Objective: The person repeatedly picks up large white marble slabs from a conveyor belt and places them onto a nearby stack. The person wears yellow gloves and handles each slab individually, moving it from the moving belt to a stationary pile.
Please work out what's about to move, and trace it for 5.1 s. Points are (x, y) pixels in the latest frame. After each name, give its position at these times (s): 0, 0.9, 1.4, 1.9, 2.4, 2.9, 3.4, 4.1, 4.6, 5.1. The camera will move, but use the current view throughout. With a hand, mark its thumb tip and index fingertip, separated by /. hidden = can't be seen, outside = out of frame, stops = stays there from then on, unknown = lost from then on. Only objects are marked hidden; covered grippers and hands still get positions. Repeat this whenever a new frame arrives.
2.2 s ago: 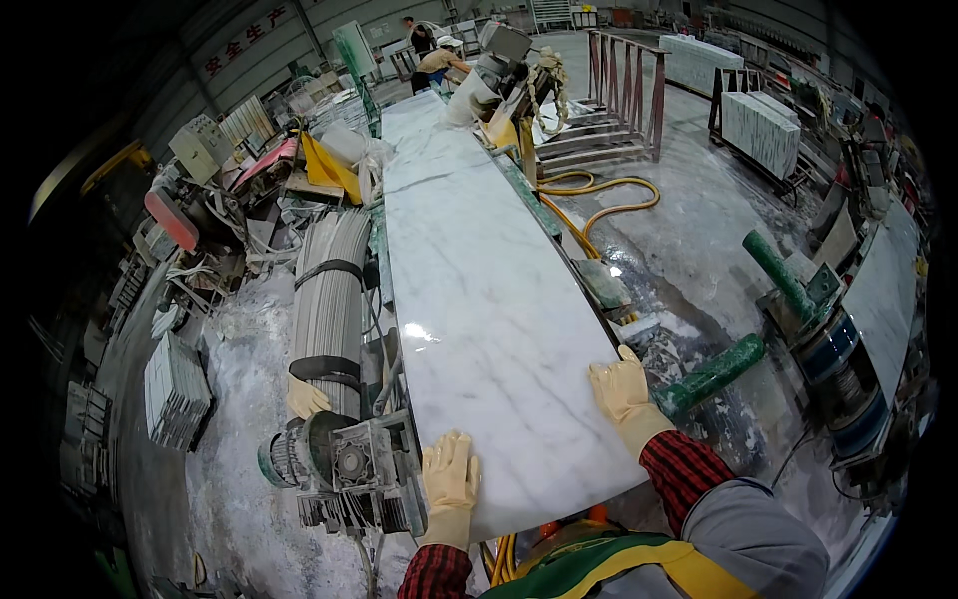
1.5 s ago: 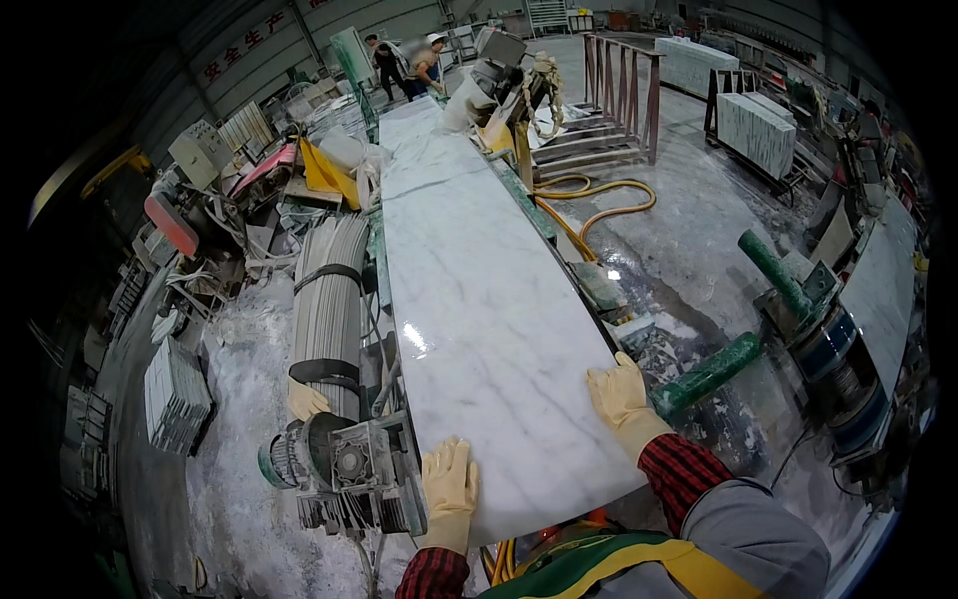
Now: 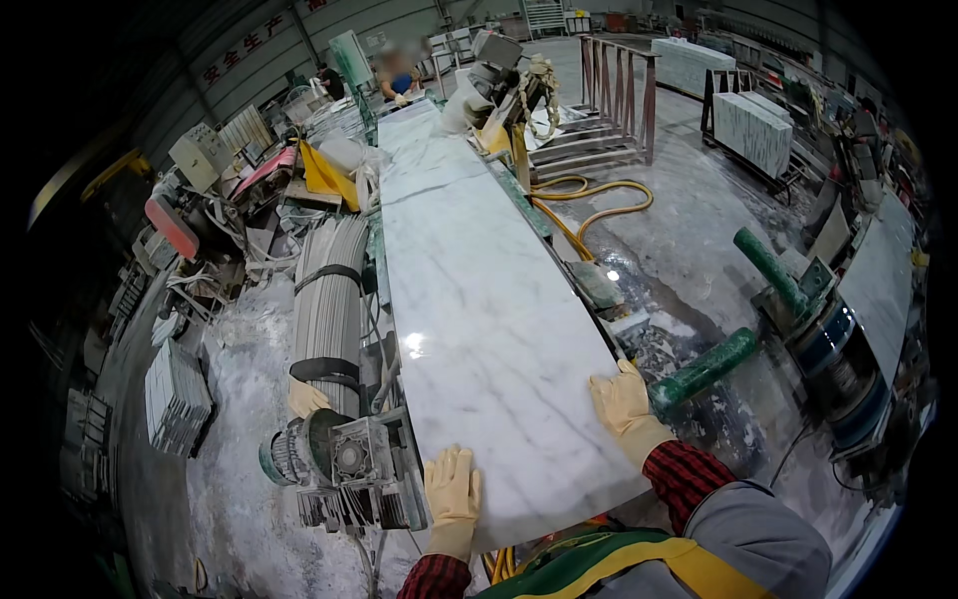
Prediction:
white marble slab: (516, 419) (513, 427) (521, 431) (524, 425) (537, 429) (536, 437) (624, 415) (829, 370) (815, 405) (828, 390)
left hand: (477, 473)/(469, 455) (478, 484)/(469, 465) (477, 489)/(467, 469) (477, 496)/(464, 473) (480, 389)/(467, 368) (470, 356)/(450, 358) (529, 335)/(500, 329) (737, 319)/(727, 341) (780, 344)/(761, 360) (792, 338)/(774, 341)
right hand: (592, 386)/(599, 390) (597, 401)/(601, 402) (651, 484)/(657, 466) (624, 500)/(629, 505) (622, 515)/(620, 525) (579, 528)/(583, 511) (643, 509)/(634, 504) (873, 407)/(873, 401) (853, 438)/(849, 446) (844, 471)/(832, 474)

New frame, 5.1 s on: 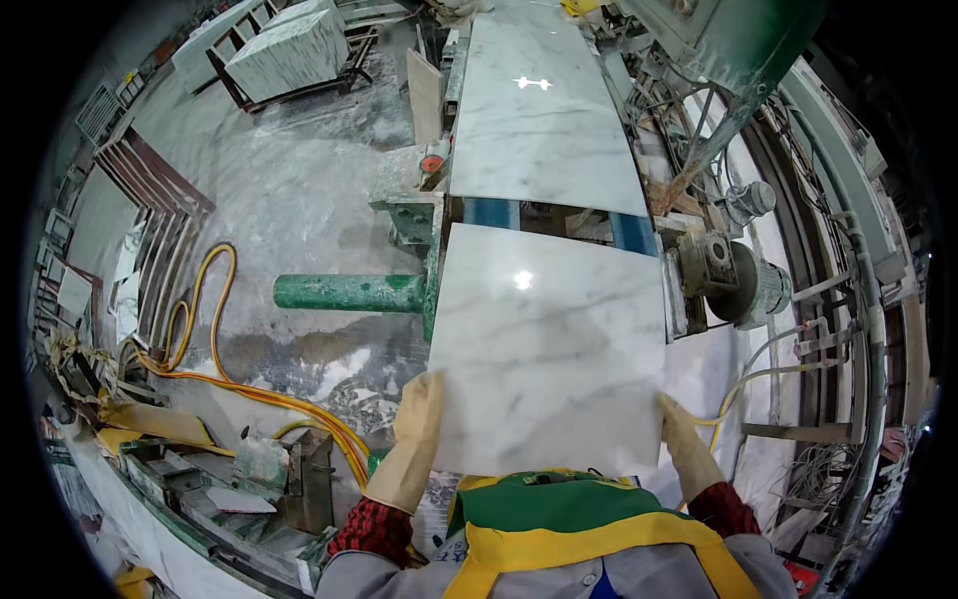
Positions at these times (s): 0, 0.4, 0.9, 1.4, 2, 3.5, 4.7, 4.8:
white marble slab: (551, 349) (561, 319) (565, 306) (560, 290) (566, 274) (582, 201) (580, 186) (580, 185)
left hand: (439, 374)/(426, 375) (444, 350)/(441, 358) (445, 328)/(439, 334) (439, 321)/(432, 328) (444, 315)/(438, 325) (494, 262)/(493, 247) (493, 252)/(485, 247) (493, 251)/(485, 247)
right hand: (655, 396)/(640, 395) (639, 394)/(640, 398) (655, 385)/(639, 377) (634, 373)/(635, 363) (643, 358)/(642, 365) (589, 219)/(606, 191) (588, 206)/(602, 182) (588, 206)/(601, 181)

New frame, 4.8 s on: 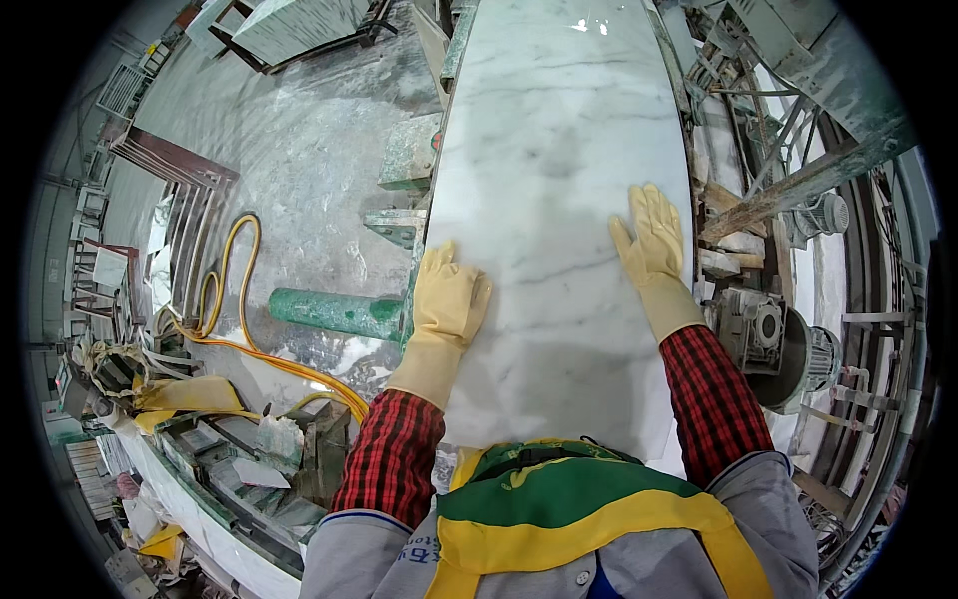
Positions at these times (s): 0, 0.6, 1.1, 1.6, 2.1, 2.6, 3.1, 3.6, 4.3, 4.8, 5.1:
white marble slab: (554, 292) (557, 277) (564, 271) (522, 384) (526, 413) (553, 383) (479, 377) stops
left hand: (485, 284)/(477, 276) (484, 276)/(477, 271) (486, 266)/(475, 261) (488, 341)/(490, 314) (349, 487)/(331, 477) outside outside outside outside outside outside
right hand: (616, 221)/(637, 187) (616, 212)/(636, 179) (617, 208)/(637, 178) (511, 417)/(512, 378) (528, 367)/(525, 330) (536, 346)/(533, 311) (401, 538)/(382, 524) (355, 579)/(327, 571) (308, 570)/(287, 560) (306, 567)/(286, 559) (297, 559)/(278, 551)

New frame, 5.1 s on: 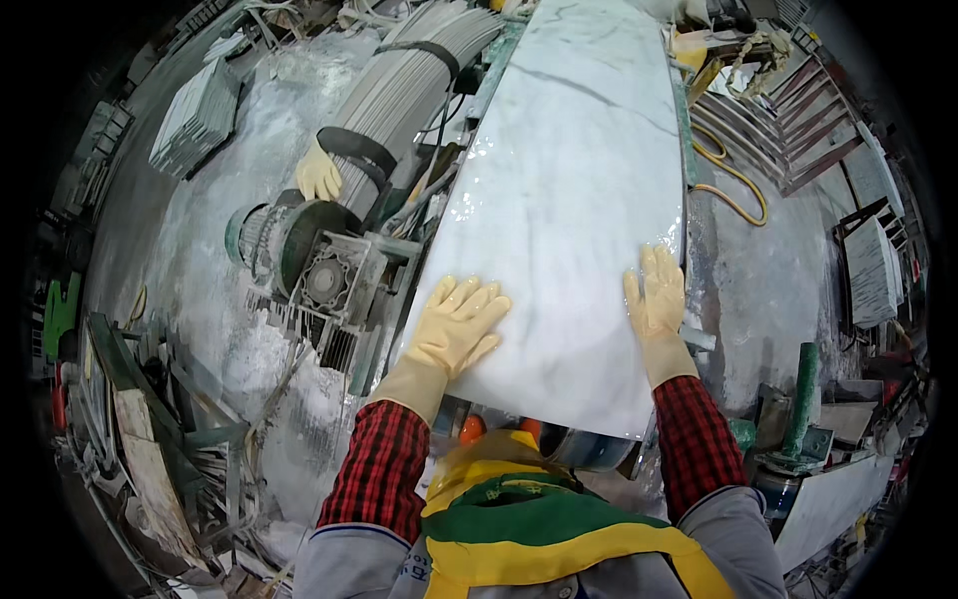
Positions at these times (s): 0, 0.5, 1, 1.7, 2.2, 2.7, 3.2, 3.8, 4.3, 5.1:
white marble slab: (546, 299) (544, 302) (544, 305) (545, 312) (543, 316) (540, 321) (539, 326) (538, 332) (536, 337) (530, 346)
left hand: (494, 335)/(503, 301) (491, 341)/(501, 308) (489, 348)/(499, 313) (487, 354)/(496, 320) (485, 361)/(493, 325) (484, 368)/(491, 330) (483, 372)/(491, 336) (482, 378)/(489, 343) (481, 382)/(488, 347) (479, 390)/(488, 356)
right hand: (630, 276)/(646, 249) (631, 277)/(647, 251) (630, 280)/(646, 255) (630, 284)/(646, 260) (629, 289)/(644, 263) (628, 293)/(644, 268) (628, 298)/(644, 272) (627, 302)/(643, 275) (627, 307)/(642, 280) (627, 326)/(641, 301)

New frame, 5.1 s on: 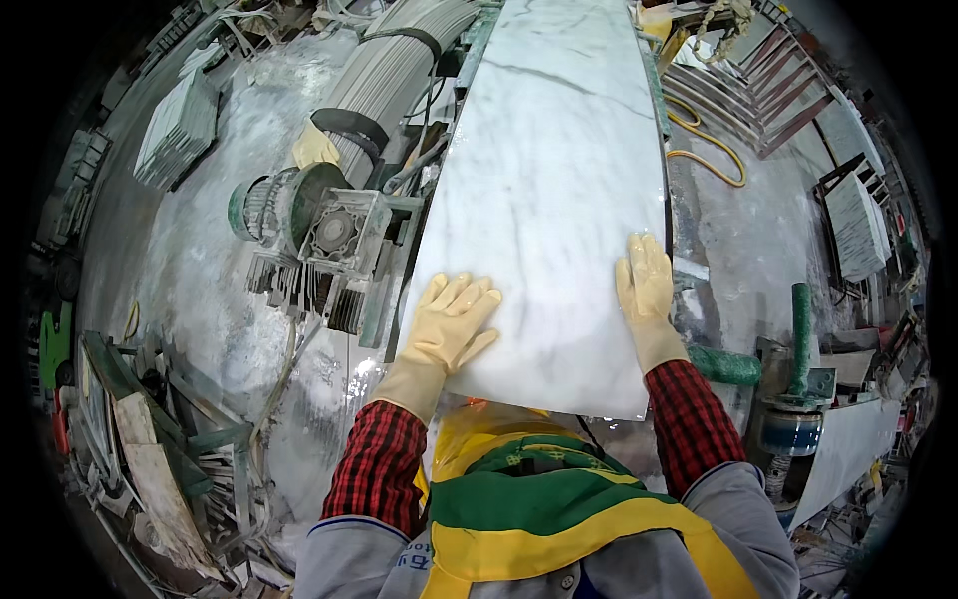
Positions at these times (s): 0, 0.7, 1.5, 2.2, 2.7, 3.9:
white marble slab: (536, 282) (538, 284) (543, 295) (542, 301) (536, 303) (593, 321)
left hand: (490, 331)/(496, 294) (491, 340)/(495, 305) (487, 373)/(496, 342) (472, 418)/(487, 387) (468, 360)/(492, 335) (546, 165)/(507, 141)
right hand: (623, 263)/(634, 238) (633, 403)/(654, 380) (568, 405)/(550, 396) (545, 398)/(529, 394) (544, 424)/(535, 420) (565, 431)/(553, 416)

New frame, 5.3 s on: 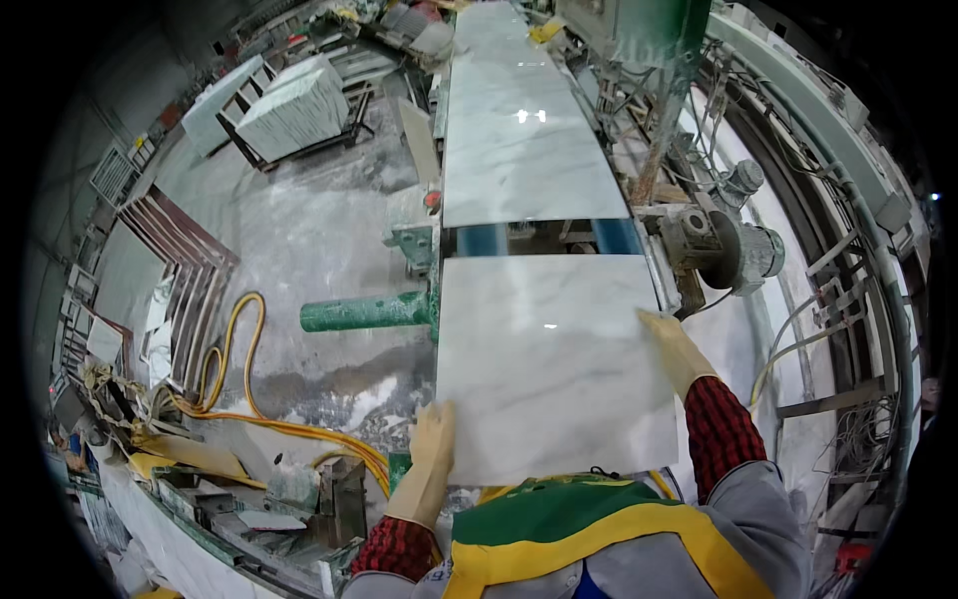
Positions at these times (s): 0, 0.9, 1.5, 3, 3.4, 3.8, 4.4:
white marble slab: (554, 367) (550, 321) (543, 313) (541, 278) (538, 265) (538, 258) (536, 254)
left hand: (440, 435)/(445, 399) (444, 392)/(443, 365) (443, 382)/(435, 356) (505, 291)/(493, 263) (504, 291)/(494, 261) (502, 285)/(494, 256) (500, 279)/(494, 252)
right hand: (638, 313)/(641, 314) (646, 349)/(649, 359) (640, 340)/(652, 354) (563, 248)/(571, 212) (557, 230)/(566, 197) (555, 223)/(564, 193) (553, 218)/(562, 189)

